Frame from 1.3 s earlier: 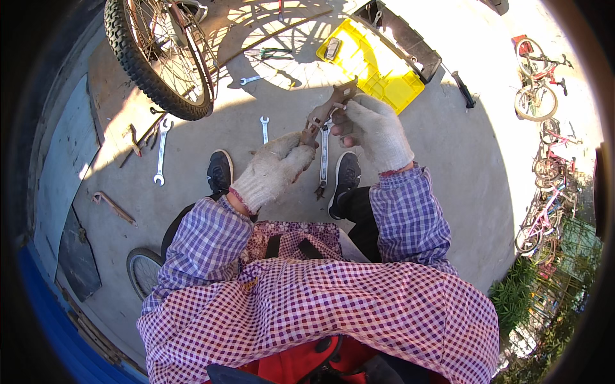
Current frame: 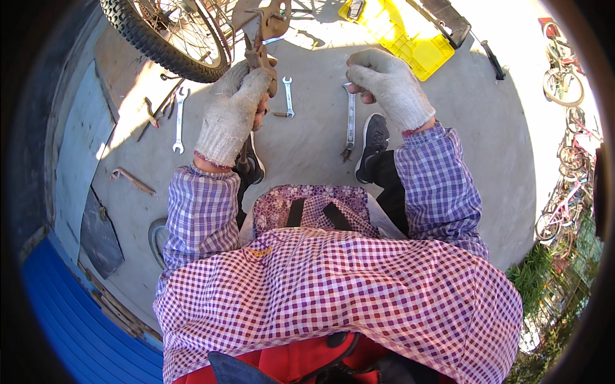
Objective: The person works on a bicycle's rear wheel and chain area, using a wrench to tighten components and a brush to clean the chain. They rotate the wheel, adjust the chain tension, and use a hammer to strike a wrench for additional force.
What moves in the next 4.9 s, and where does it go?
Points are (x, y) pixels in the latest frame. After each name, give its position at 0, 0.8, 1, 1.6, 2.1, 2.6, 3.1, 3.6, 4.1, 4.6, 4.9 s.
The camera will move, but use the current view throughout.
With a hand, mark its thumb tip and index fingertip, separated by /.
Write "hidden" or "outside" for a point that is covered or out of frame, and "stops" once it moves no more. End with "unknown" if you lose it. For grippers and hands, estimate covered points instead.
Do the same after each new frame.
rusty metal bicycle kickstand: (258, 56) (302, 76) (309, 76) (315, 80) (306, 82) (308, 75) (329, 73) (340, 88) (337, 83) (337, 85) (331, 79)
left hand: (262, 74)/(267, 79) (305, 97)/(308, 101) (308, 101)/(311, 99) (306, 103)/(309, 88) (291, 92)/(300, 63) (277, 90)/(300, 56) (307, 101)/(322, 62) (333, 113)/(328, 78) (328, 101)/(323, 82) (334, 105)/(328, 83) (329, 97)/(322, 74)
right hand: (354, 70)/(349, 65) (346, 64)/(342, 59) (346, 69)/(341, 70) (357, 68)/(339, 68) (373, 52)/(346, 48) (379, 31)/(341, 46) (407, 29)/(368, 36) (401, 25)/(360, 45) (401, 28)/(366, 56) (400, 20)/(371, 60) (393, 21)/(347, 41)

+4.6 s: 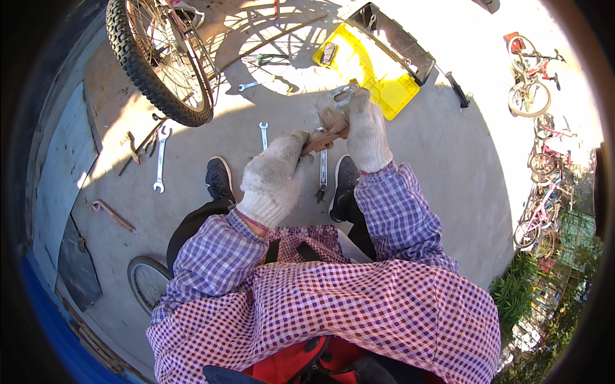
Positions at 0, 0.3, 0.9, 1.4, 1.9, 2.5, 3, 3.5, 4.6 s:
rusty metal bicycle kickstand: (311, 142) (306, 136) (290, 123) (269, 120) (272, 122) (270, 128) stops
left hand: (308, 159)/(303, 139) (304, 152)/(298, 130) (288, 137)/(299, 129) (260, 121)/(281, 119) (260, 123)/(286, 129) (260, 128)/(277, 134) (266, 132)/(280, 139) (268, 135)/(278, 143) (265, 141)/(275, 139)
right hand: (367, 85)/(340, 118) (361, 86)/(321, 101) (331, 95)/(315, 96) (310, 109)/(302, 102) (311, 95)/(299, 87) (301, 95)/(293, 87) (297, 93)/(290, 89) (298, 99)/(292, 91) (302, 95)/(300, 78)

